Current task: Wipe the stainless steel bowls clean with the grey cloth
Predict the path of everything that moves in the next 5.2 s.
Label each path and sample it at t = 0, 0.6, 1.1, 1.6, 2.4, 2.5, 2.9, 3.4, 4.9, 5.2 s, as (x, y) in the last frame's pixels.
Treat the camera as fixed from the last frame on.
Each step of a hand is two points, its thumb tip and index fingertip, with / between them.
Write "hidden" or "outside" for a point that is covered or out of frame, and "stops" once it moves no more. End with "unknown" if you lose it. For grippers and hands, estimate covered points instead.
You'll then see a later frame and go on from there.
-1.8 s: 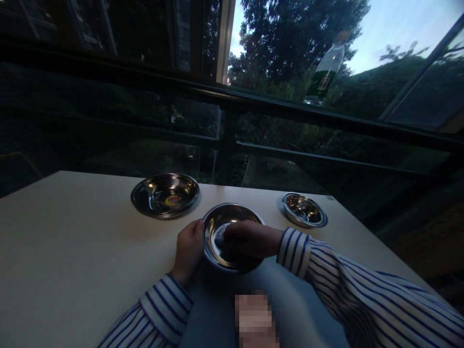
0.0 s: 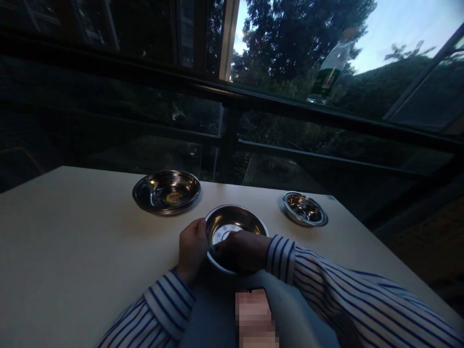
grey cloth: (220, 253) (218, 243) (215, 235) (238, 261) (232, 242) (227, 254) (226, 230) (234, 254) (232, 240) (213, 233)
right hand: (223, 259)/(215, 260) (216, 247)/(208, 249) (216, 243)/(206, 241) (240, 267)/(231, 271) (239, 240)/(237, 242) (232, 255)/(230, 256) (223, 228)/(216, 228) (242, 255)/(239, 256) (239, 253)/(236, 249) (208, 240)/(204, 236)

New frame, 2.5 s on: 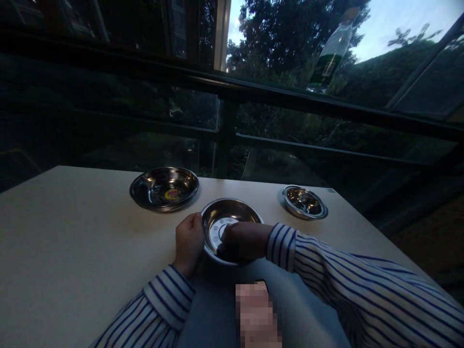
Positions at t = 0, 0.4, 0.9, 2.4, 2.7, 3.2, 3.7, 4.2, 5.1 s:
medium stainless steel bowl: (231, 232) (232, 230) (230, 229) (231, 230) (231, 230) (231, 229) (227, 225) (223, 222) (228, 223)
grey cloth: (227, 247) (226, 225) (234, 248) (232, 234) (213, 228) (244, 234) (239, 218) (261, 214) (239, 239)
left hand: (201, 214)/(207, 224) (203, 214)/(209, 223) (201, 213)/(207, 223) (203, 214)/(208, 223) (203, 214)/(207, 221) (204, 213)/(209, 222) (199, 212)/(205, 220) (193, 208)/(197, 210) (203, 229)/(205, 240)
right hand: (233, 249)/(230, 250) (223, 222)/(216, 222) (242, 248)/(239, 249) (239, 246)/(236, 242) (208, 234)/(204, 231) (244, 239)/(246, 235) (239, 220)/(230, 213) (261, 220)/(256, 203) (246, 254)/(233, 242)

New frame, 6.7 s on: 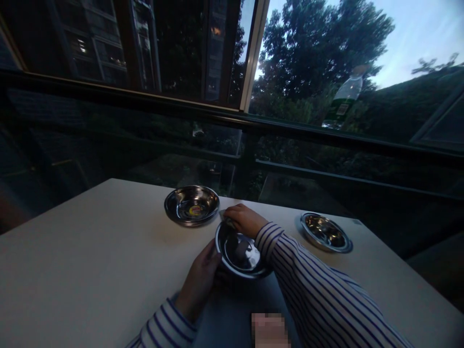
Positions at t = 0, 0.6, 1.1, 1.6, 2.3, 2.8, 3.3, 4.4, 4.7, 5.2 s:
grey cloth: (228, 218) (224, 227) (221, 257) (267, 267) (324, 270) (327, 260) (311, 238) (304, 238) (313, 246) (341, 230)
left hand: (226, 249)/(225, 236) (227, 248)/(225, 235) (217, 241)/(226, 249) (214, 243)/(216, 237) (317, 264)/(299, 250) (322, 256)/(318, 249) (302, 229)/(300, 229) (308, 215)/(293, 208) (305, 233)/(289, 214) (347, 265)/(332, 237)
right hand: (232, 222)/(223, 220) (231, 228)/(220, 226) (232, 265)/(222, 268) (282, 278)/(265, 280) (328, 283)/(313, 249) (336, 242)/(322, 239) (326, 218)/(314, 219) (321, 233)/(306, 223) (343, 220)/(330, 213) (355, 217)/(336, 208)

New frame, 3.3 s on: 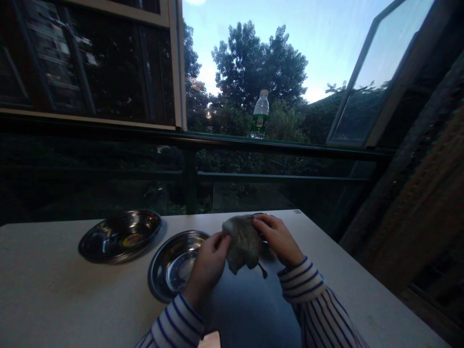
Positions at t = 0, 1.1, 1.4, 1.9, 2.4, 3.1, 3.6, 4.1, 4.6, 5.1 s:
grey cloth: (243, 243) (230, 245) (241, 250) (256, 229) (236, 250) (232, 261) (244, 244) (243, 233) (233, 239) (230, 237)
left hand: (232, 236)/(236, 236) (226, 223)/(225, 217) (233, 239)/(225, 223) (260, 262)/(253, 238) (237, 235)/(235, 230) (236, 243)/(234, 227) (210, 228)/(211, 221) unknown
right hand: (252, 220)/(246, 223) (244, 236)/(234, 229) (260, 219)/(253, 215) (260, 216)/(253, 210) (235, 254)/(235, 229) (248, 238)/(244, 243) (284, 221)/(275, 216) (293, 212)/(286, 215) (252, 225)/(246, 227) (249, 221)/(248, 204)

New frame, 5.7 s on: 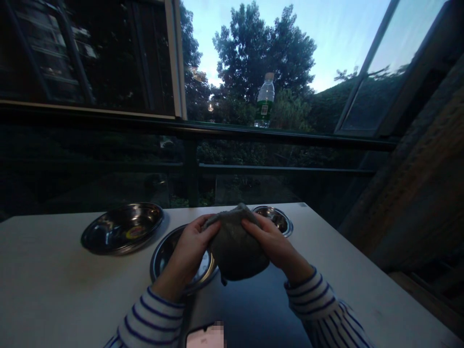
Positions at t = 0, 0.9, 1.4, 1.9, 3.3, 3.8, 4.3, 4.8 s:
medium stainless steel bowl: (185, 259) (187, 256) (186, 258) (187, 247) (203, 229) (203, 226) (194, 222) (201, 225)
grey cloth: (237, 243) (253, 256) (245, 244) (209, 226) (224, 217) (224, 224) (215, 221) (221, 223)
left hand: (223, 220)/(222, 213) (194, 287)/(207, 274) (192, 252)/(192, 246) (187, 232)/(189, 225) (203, 221)/(208, 212) (196, 217)/(200, 210) (194, 216)/(201, 210) (203, 221)/(210, 212)
right hand: (244, 220)/(235, 215) (262, 235)/(254, 233) (251, 241)/(245, 229) (202, 250)/(199, 226) (210, 239)/(202, 217) (210, 240)/(203, 217) (204, 252)/(197, 228) (207, 249)/(201, 226)

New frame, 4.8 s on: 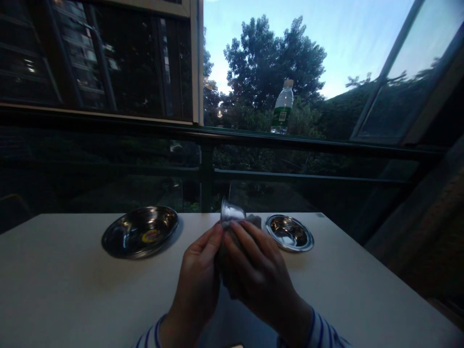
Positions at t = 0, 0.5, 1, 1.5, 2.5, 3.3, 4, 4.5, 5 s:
medium stainless steel bowl: (231, 235) (229, 237) (226, 241) (225, 240) (234, 247) (233, 249) (225, 239) (226, 244) (223, 243)
grey cloth: (244, 232) (241, 231) (238, 233) (238, 233) (244, 256) (242, 253) (240, 235) (240, 237) (235, 238)
left hand: (226, 230)/(231, 220) (222, 229)/(230, 222) (220, 230)/(227, 224) (220, 229)/(225, 228) (227, 232)/(233, 227) (224, 231)/(235, 229) (215, 226)/(223, 231) (219, 227)/(229, 228) (217, 226)/(225, 229)
right hand: (230, 259)/(223, 234) (227, 265)/(218, 240) (228, 269)/(218, 244) (228, 271)/(216, 247) (236, 260)/(228, 233) (231, 265)/(224, 239) (226, 275)/(214, 253) (229, 270)/(220, 244) (229, 269)/(221, 244)

